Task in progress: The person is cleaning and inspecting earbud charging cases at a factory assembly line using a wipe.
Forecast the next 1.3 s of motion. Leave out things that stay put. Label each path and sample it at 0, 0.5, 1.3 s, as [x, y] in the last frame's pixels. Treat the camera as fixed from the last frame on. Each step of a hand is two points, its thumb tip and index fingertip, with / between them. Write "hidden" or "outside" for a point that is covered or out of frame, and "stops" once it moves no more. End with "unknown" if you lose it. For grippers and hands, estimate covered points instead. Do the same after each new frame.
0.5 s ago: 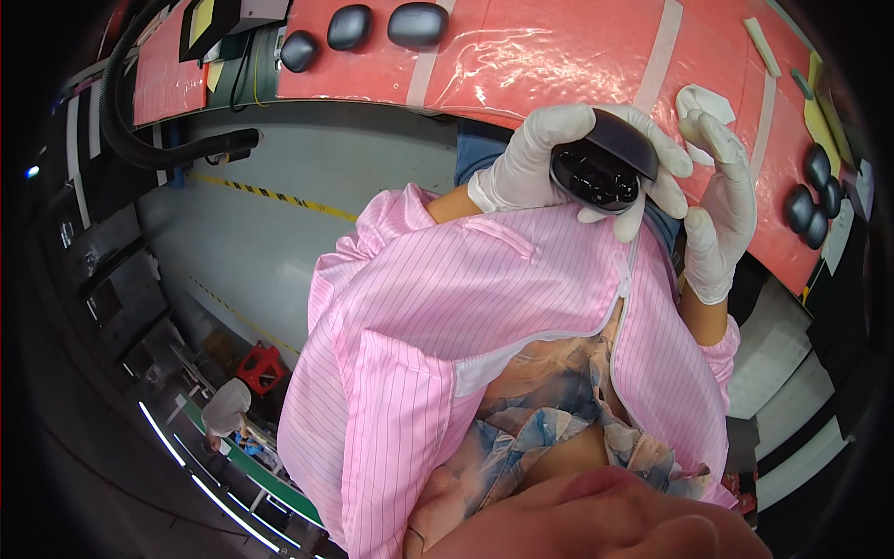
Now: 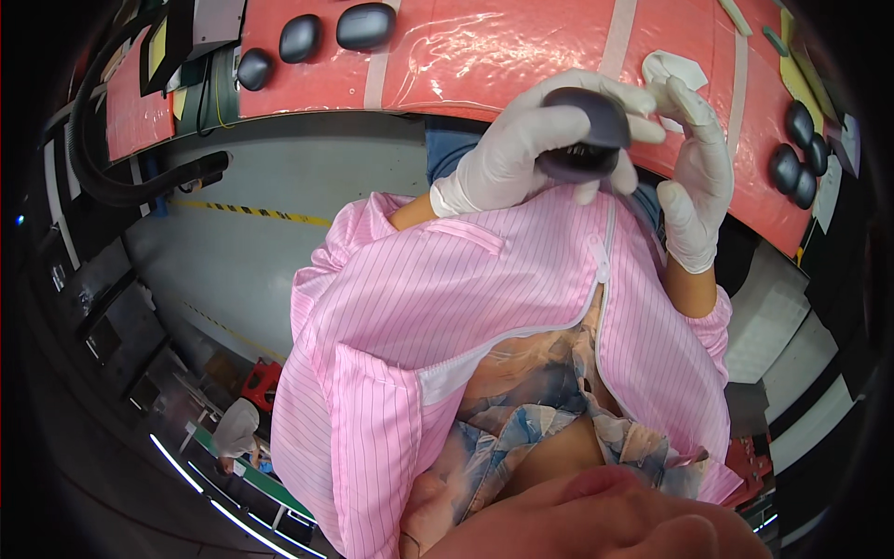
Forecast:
dark gray earbud charging case: [583, 134] [584, 129] [593, 112]
left hand: [577, 101]/[638, 106] [564, 103]/[623, 118] [589, 108]/[620, 78]
right hand: [662, 190]/[674, 81] [595, 174]/[600, 91] [629, 139]/[687, 55]

